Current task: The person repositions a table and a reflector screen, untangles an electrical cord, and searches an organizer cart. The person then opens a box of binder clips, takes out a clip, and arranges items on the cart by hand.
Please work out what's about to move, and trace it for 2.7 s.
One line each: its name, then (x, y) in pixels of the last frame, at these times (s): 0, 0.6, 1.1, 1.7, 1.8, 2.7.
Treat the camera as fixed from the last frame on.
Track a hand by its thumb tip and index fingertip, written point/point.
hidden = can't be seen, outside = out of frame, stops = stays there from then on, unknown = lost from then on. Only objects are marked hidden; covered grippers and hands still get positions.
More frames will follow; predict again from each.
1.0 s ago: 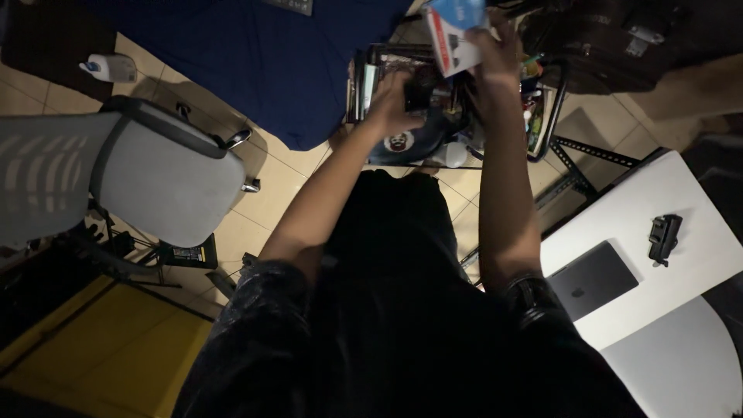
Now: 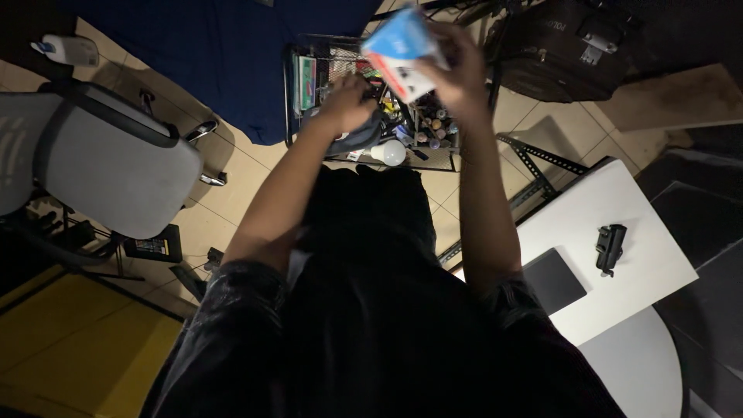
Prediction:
blue, white and red binder clip box: (403, 53) (343, 72) stops
left hand: (376, 106)/(367, 81) (375, 113)/(368, 109) (369, 116)/(371, 99) (362, 123)/(363, 100) stops
right hand: (411, 65)/(423, 30) (344, 70)/(348, 46) (345, 69)/(351, 38) (354, 86)/(353, 51) (354, 87)/(354, 54) (371, 88)/(365, 73)

